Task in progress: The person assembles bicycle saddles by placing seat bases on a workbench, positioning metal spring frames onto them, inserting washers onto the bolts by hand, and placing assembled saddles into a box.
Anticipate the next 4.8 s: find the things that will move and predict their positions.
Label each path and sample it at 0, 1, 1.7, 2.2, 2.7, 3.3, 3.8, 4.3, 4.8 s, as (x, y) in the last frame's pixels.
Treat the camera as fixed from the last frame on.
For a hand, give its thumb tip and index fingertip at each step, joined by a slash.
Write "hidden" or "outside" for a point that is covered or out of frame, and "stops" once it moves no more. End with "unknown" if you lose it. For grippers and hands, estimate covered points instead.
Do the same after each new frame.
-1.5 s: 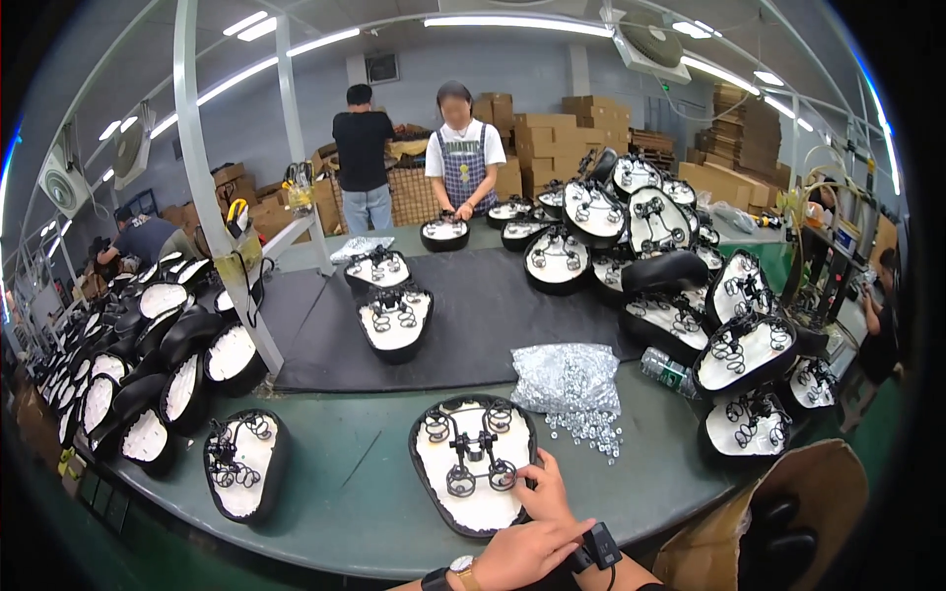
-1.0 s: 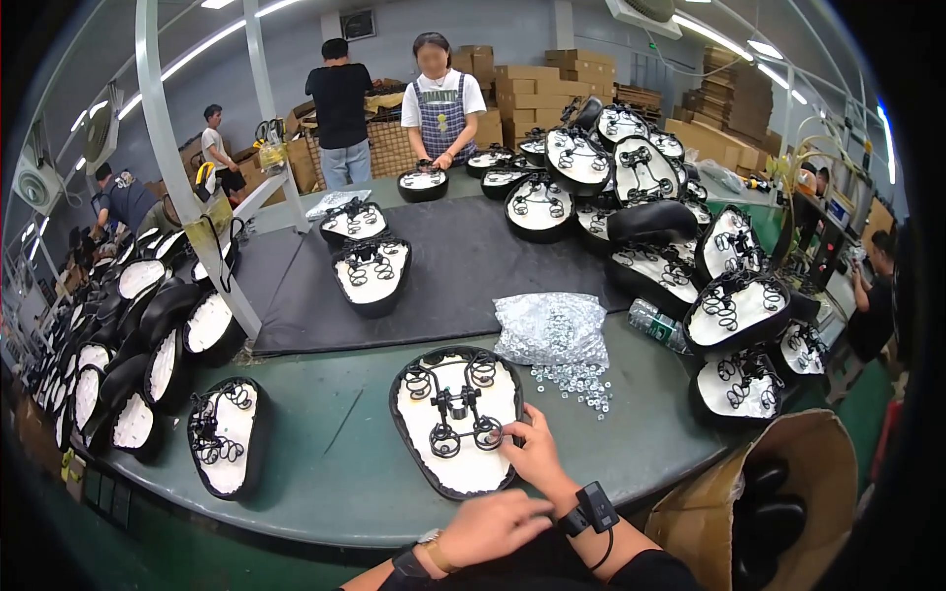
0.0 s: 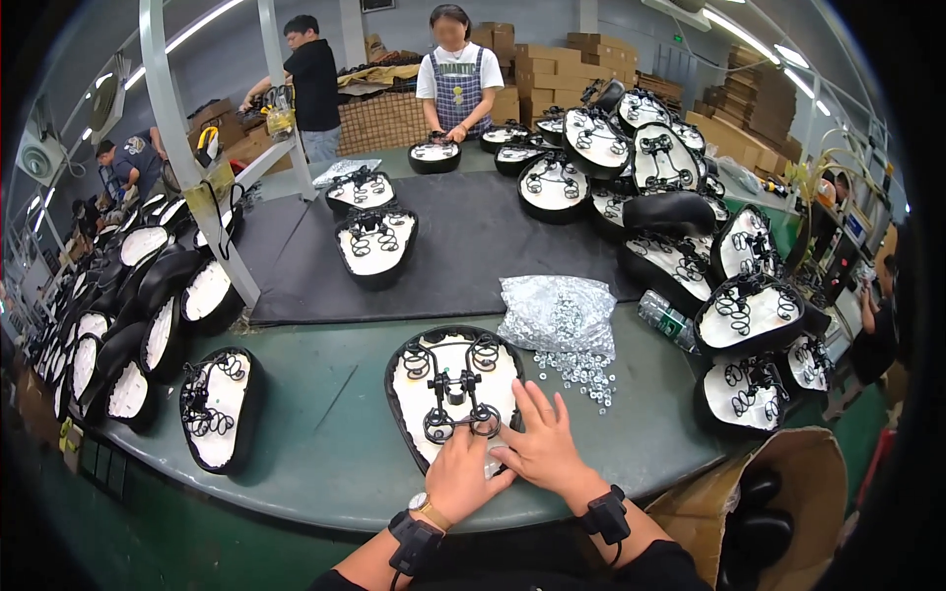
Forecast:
left hand: (514, 471)/(492, 424) (497, 479)/(470, 426) (566, 512)/(562, 473) (577, 503)/(599, 475) (634, 496)/(630, 480) (614, 519)/(631, 472) (612, 503)/(611, 507) (588, 499)/(582, 490) (569, 548)/(614, 487)
right hand: (495, 452)/(498, 427) (536, 401)/(534, 385) (607, 368)/(587, 365) (571, 362)/(559, 366) (555, 381)/(562, 380) (648, 369)/(646, 366) (572, 468)/(576, 465) (685, 377)/(660, 411) (612, 354)/(615, 372)

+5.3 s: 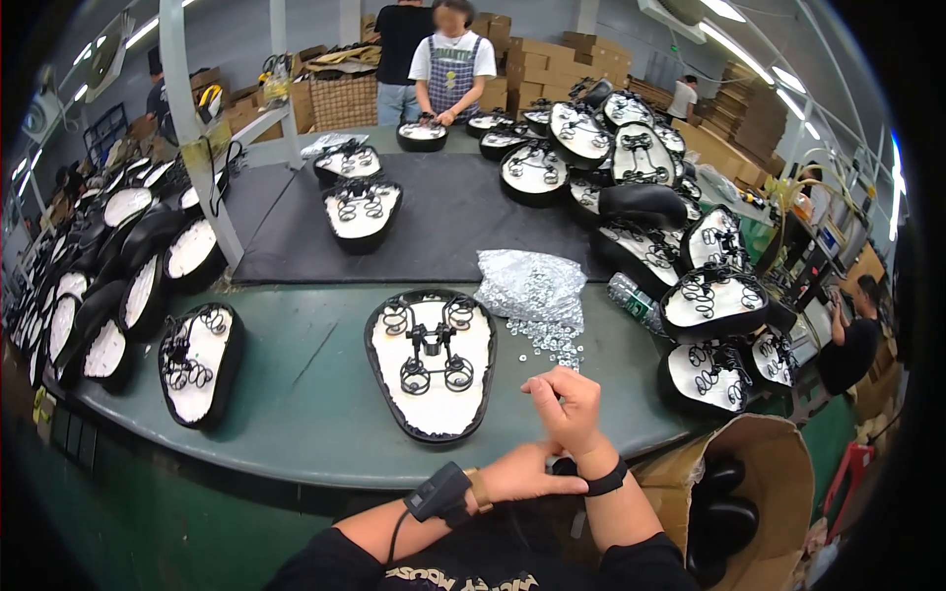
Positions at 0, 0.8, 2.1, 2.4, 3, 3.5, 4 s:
black bicycle saddle with white base and springs: (430, 362) (430, 362) (430, 362) (430, 362) (447, 402) (448, 411) (457, 409)
small silver nut: hidden hidden (460, 432) (444, 437) (415, 447) stops
left hand: (583, 488)/(573, 453) (544, 504)/(543, 448) (455, 441)/(459, 433) (436, 457)/(449, 452) (414, 453)/(412, 443) (422, 459)/(417, 446) (428, 451)/(423, 438)
right hand: (537, 380)/(533, 385) (419, 532)/(388, 496) (471, 432)/(467, 426) (446, 454)/(432, 445) (460, 501)/(458, 490) (440, 471)/(441, 456) (443, 466)/(443, 456)

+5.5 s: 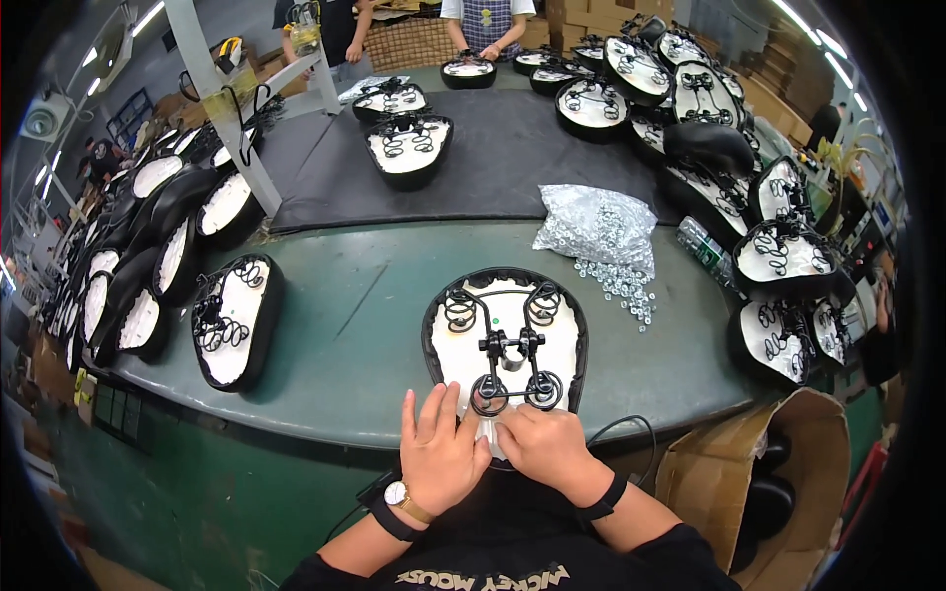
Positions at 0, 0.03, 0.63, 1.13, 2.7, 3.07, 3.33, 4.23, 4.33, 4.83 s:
black bicycle saddle with white base and springs: (504, 359) (504, 359) (504, 360) (508, 351) (486, 368) (459, 372) (458, 369) (501, 368) stops
left hand: (481, 438)/(475, 404) (481, 437)/(476, 403) (480, 435)/(463, 391) (479, 432)/(476, 396) (388, 374)/(401, 337) (386, 345)/(376, 312) (446, 446)/(400, 394) (462, 452)/(461, 423) (506, 470)/(512, 439) (538, 462)/(525, 402)
right hand: (502, 424)/(506, 421) (502, 423)/(506, 420) (502, 424)/(498, 411) (505, 423)/(500, 409) (579, 326)/(576, 345) (565, 415)/(561, 423) (624, 313)/(628, 303) (596, 425)/(601, 419) (593, 424)/(598, 415) (552, 407)/(557, 397)

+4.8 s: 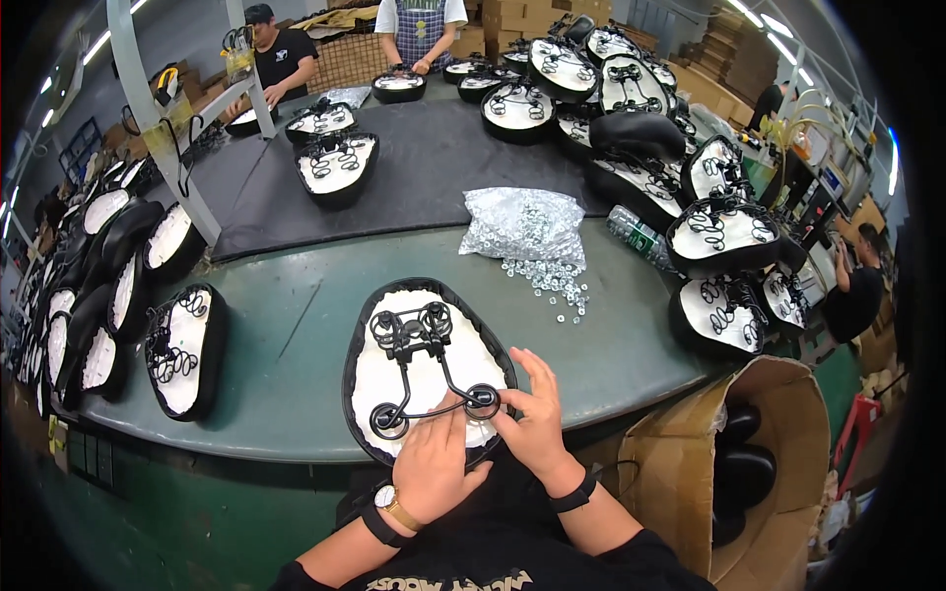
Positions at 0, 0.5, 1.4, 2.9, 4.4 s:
black bicycle saddle with white base and springs: (430, 372) (399, 364) (405, 363) stops
left hand: (485, 462)/(461, 404) (420, 464)/(431, 419) (448, 460)/(444, 408) (465, 454)/(451, 407) (462, 456)/(444, 412)
right hand: (491, 407)/(493, 397) (488, 415)/(488, 404) (471, 408)/(463, 393) (469, 443)/(470, 402) (513, 402)/(519, 365)

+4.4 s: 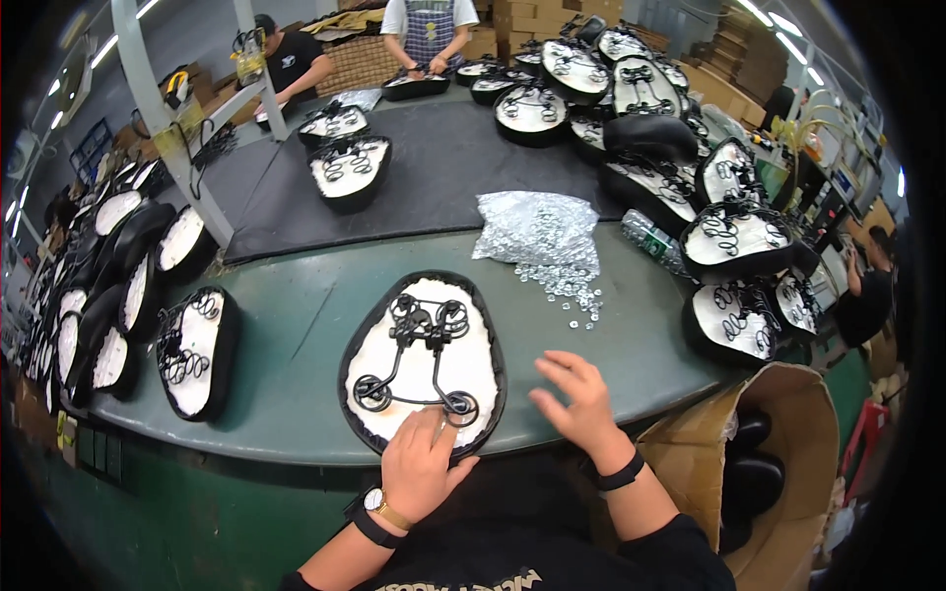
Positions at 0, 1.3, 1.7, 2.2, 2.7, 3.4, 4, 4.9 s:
black bicycle saddle with white base and springs: (423, 365) (456, 362) (456, 362) (457, 359) (460, 361) (459, 360) stops
small silver nut: hidden (483, 456) (434, 453) (396, 417) hidden hidden hidden hidden
left hand: (474, 461)/(458, 417) (473, 467)/(471, 455) (431, 460)/(425, 451) (408, 416)/(405, 408) (412, 406)/(415, 394) (416, 409)/(423, 393) (419, 416)/(418, 399) (423, 423)/(407, 396)
right hand: (526, 408)/(533, 371) (487, 455)/(486, 457) (449, 461)/(451, 458) (460, 422)/(455, 422) (446, 430)/(447, 421) (435, 441)/(438, 417) (438, 438)/(438, 419) (441, 434)/(447, 418)

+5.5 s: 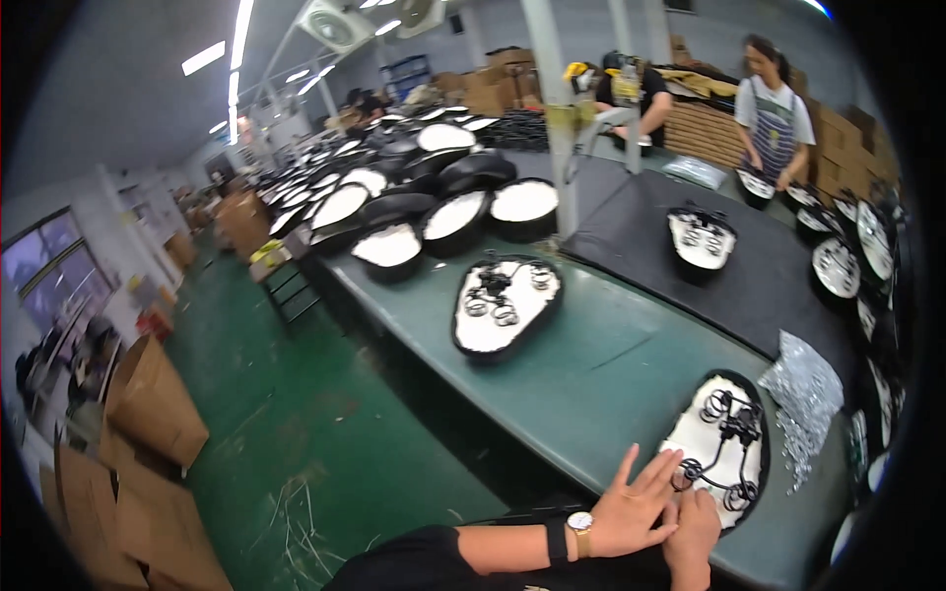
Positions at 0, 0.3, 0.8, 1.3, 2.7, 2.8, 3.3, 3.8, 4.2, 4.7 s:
black bicycle saddle with white base and springs: (701, 242) (701, 242) (701, 242) (701, 242) (685, 233) (676, 226) (676, 225) (683, 264) (693, 374) (693, 395)
left hand: (672, 517)/(671, 478) (677, 516)/(665, 467) (660, 524)/(659, 458) (651, 528)/(663, 464) (646, 288)/(661, 255) (642, 279)/(656, 250) (638, 260)/(652, 236) (640, 310)/(653, 295) (598, 453)/(612, 441) (607, 484)/(611, 476)

